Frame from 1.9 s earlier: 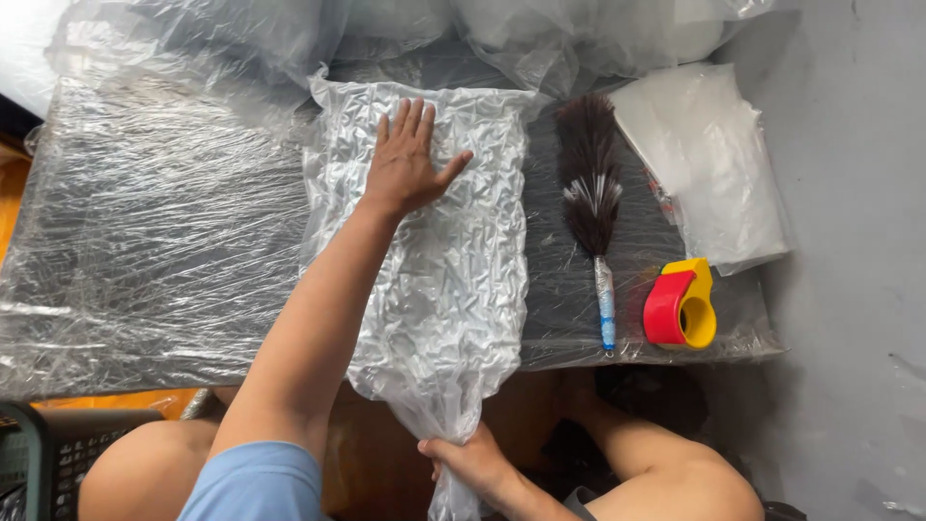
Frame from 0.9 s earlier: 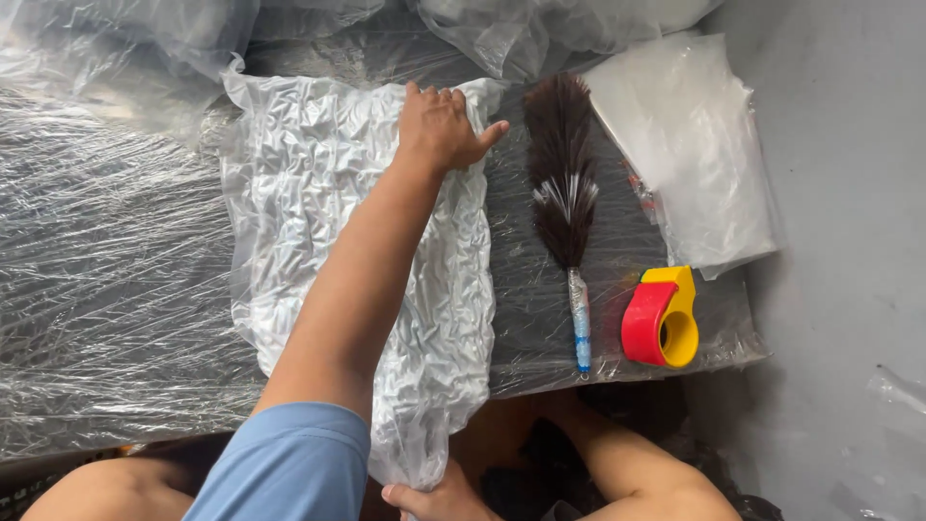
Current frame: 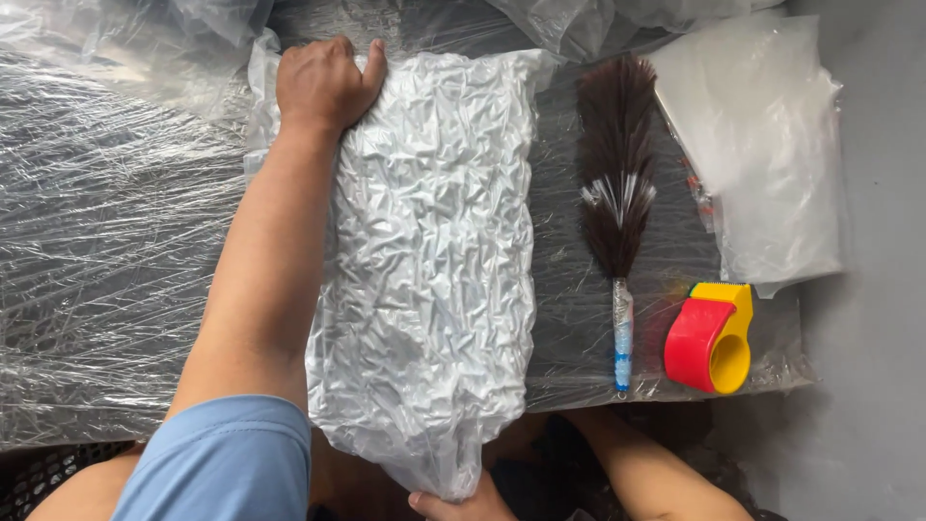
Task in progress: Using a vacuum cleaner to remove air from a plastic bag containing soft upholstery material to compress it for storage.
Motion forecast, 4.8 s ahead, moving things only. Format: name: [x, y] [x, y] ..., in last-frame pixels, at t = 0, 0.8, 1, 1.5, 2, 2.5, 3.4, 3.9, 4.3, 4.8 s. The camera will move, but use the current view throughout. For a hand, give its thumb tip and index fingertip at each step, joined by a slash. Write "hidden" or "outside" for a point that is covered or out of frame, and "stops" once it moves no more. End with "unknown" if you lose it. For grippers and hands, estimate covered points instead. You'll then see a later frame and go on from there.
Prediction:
clear plastic bag of white stuffing: [412, 249] [392, 232] [395, 255] [405, 270] [407, 268] [406, 271] [406, 270] [405, 271] [406, 270] [414, 260]
left hand: [375, 43]/[342, 71] [552, 375]/[511, 363] [568, 383]/[531, 356] [418, 377]/[382, 304] [408, 372]/[380, 299] [410, 372]/[380, 301] [409, 371]/[382, 303] [409, 369]/[382, 302] [409, 370]/[382, 302] [382, 342]/[339, 303]
right hand: [422, 505]/[431, 443] [418, 487]/[418, 467] [413, 489]/[429, 506] [416, 481]/[429, 493] [432, 471]/[430, 476] [433, 477]/[428, 478] [435, 477]/[431, 473] [433, 478]/[430, 479] [433, 478]/[429, 473] [432, 474]/[431, 483]

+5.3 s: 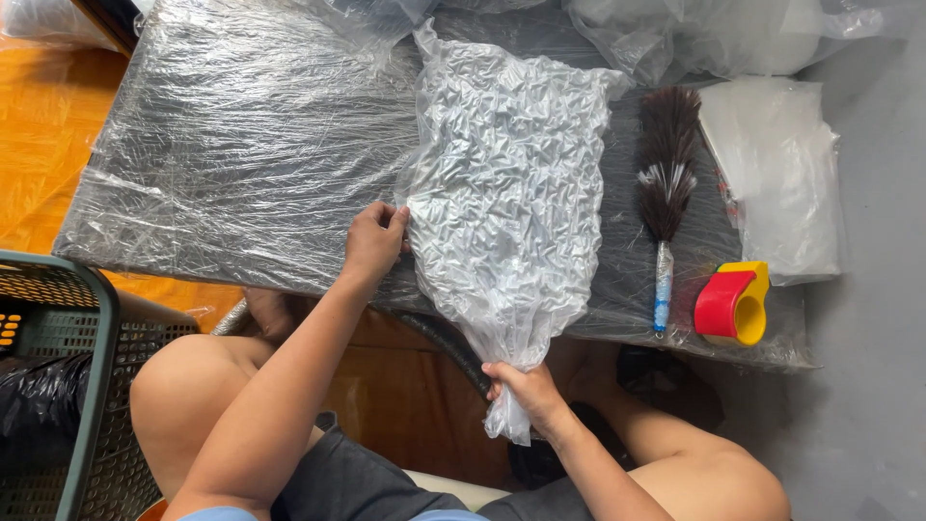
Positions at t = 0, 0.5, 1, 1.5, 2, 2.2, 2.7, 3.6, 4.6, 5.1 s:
vacuum hose with grey nozzle: [477, 376] [476, 376] [475, 375] [473, 372] [466, 358] hidden hidden hidden hidden hidden
left hand: [407, 212]/[404, 228] [414, 215]/[402, 240] [403, 236]/[413, 249] [408, 189]/[386, 183] [426, 120]/[414, 144] [397, 123]/[397, 140] [399, 47]/[410, 67] [599, 265]/[579, 191] [601, 271]/[580, 196] [610, 262]/[586, 189]
right hand: [492, 370]/[488, 378] [491, 367]/[487, 372] [493, 365]/[489, 361] [487, 366]/[484, 368] [482, 369]/[476, 360] [484, 367]/[481, 355] [482, 365]/[481, 363] [492, 365]/[494, 361] [496, 372]/[498, 386] [487, 363]/[496, 379]

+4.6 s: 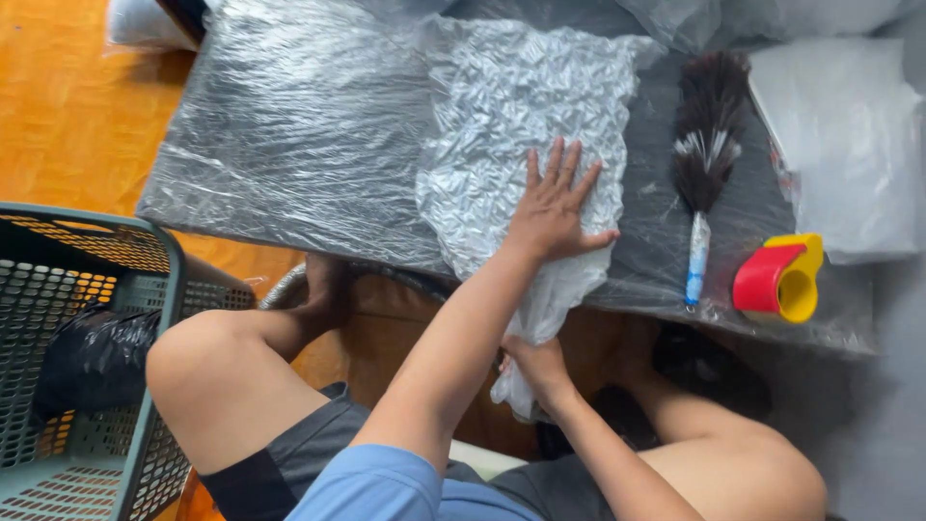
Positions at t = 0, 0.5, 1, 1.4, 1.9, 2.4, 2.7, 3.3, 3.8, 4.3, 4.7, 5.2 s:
clear plastic bag of white stuffing: [524, 159] [525, 151] [531, 138] [528, 140] [528, 146] stops
left hand: [616, 239]/[596, 164] [623, 228]/[601, 155] [621, 222]/[597, 156] [616, 213]/[595, 158] [615, 211]/[594, 161] [609, 215]/[589, 160] [546, 209]/[521, 170] [523, 203]/[524, 173] [517, 202]/[522, 172] stops

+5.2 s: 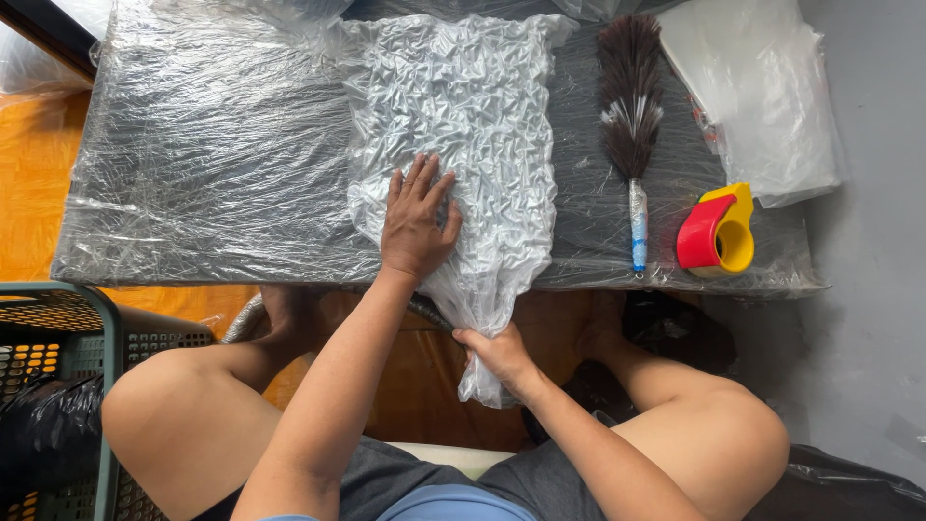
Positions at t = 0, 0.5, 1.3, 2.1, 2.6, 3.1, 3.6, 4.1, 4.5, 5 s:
clear plastic bag of white stuffing: [451, 152] [450, 153] [450, 152] [454, 160] [459, 182] [452, 173] [450, 171] [445, 173] [441, 168] [476, 137]
vacuum hose with grey nozzle: [437, 316] [437, 317] [437, 316] [496, 407] [484, 443] [463, 449] [458, 413] [453, 421] [448, 427] [373, 416]
left hand: [452, 205]/[453, 174] [452, 204]/[452, 174] [452, 205]/[452, 174] [413, 200]/[398, 172] [417, 357]/[472, 342] [436, 404]/[471, 375] [480, 420]/[465, 408] [481, 430]/[457, 425] [475, 446]/[453, 441] [409, 448]/[416, 437]
right hand: [455, 333]/[467, 346] [455, 334]/[467, 347] [455, 333]/[467, 347] [453, 333]/[465, 346] [444, 338]/[452, 349] [447, 297]/[438, 305] [447, 266]/[436, 279] [446, 274]/[431, 280] [446, 277]/[431, 288] [496, 236]/[495, 240]

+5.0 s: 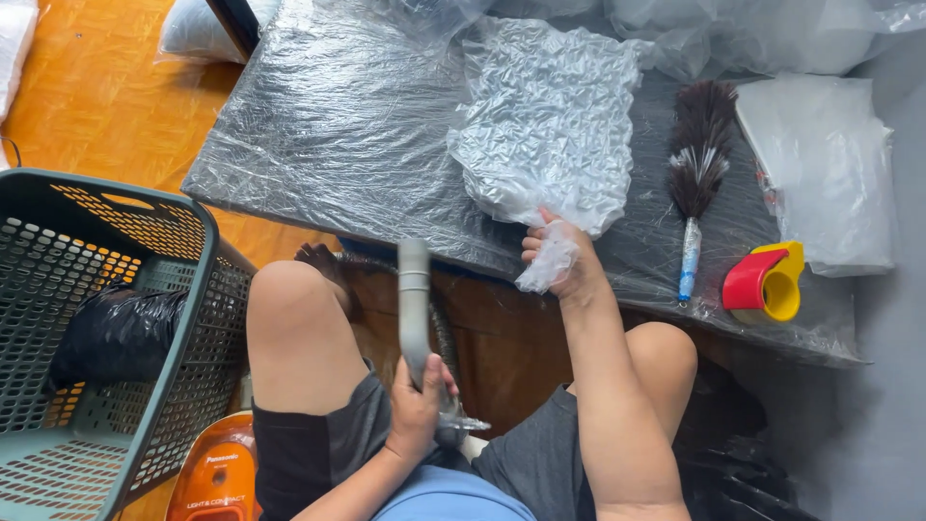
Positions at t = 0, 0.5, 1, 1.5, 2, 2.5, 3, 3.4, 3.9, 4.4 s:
clear plastic bag of white stuffing: [547, 127] [541, 133] [535, 133] [539, 147] [519, 174] [533, 153] [535, 152] [537, 147] [533, 127] [544, 155]
vacuum hose with grey nozzle: [415, 326] [436, 327] [541, 355] [568, 352] stops
left hand: [437, 363]/[442, 363] [442, 313]/[443, 329] [542, 304]/[527, 315] [553, 306]/[554, 306] [241, 485]/[216, 494] outside [260, 315]/[263, 324] [479, 175]/[462, 209] [516, 159]/[488, 153] [578, 265]/[579, 225]
right hand: [544, 214]/[543, 217] [521, 256]/[532, 260] [534, 263]/[544, 274] [541, 273]/[560, 279] [565, 261]/[579, 260] [552, 265]/[564, 260] [539, 275]/[548, 282] [554, 271]/[564, 282] [545, 278]/[555, 282] [501, 291]/[522, 295]

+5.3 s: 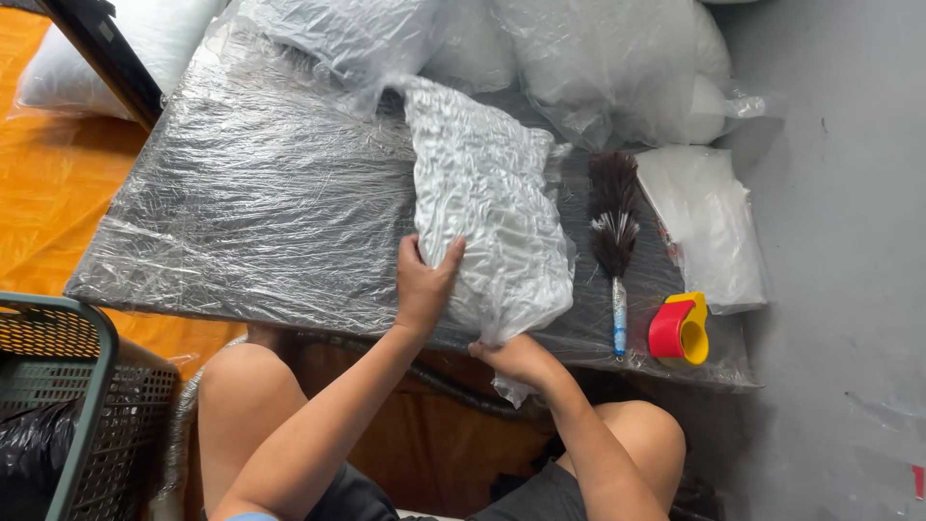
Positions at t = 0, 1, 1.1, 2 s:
clear plastic bag of white stuffing: [489, 210] [466, 216] [470, 221] [476, 196]
left hand: [473, 244]/[439, 244] [495, 291]/[473, 250] [445, 281]/[408, 269] [456, 303]/[428, 317]
right hand: [469, 351]/[480, 343] [476, 348]/[481, 354] [485, 347]/[486, 353] [483, 317]/[491, 324]

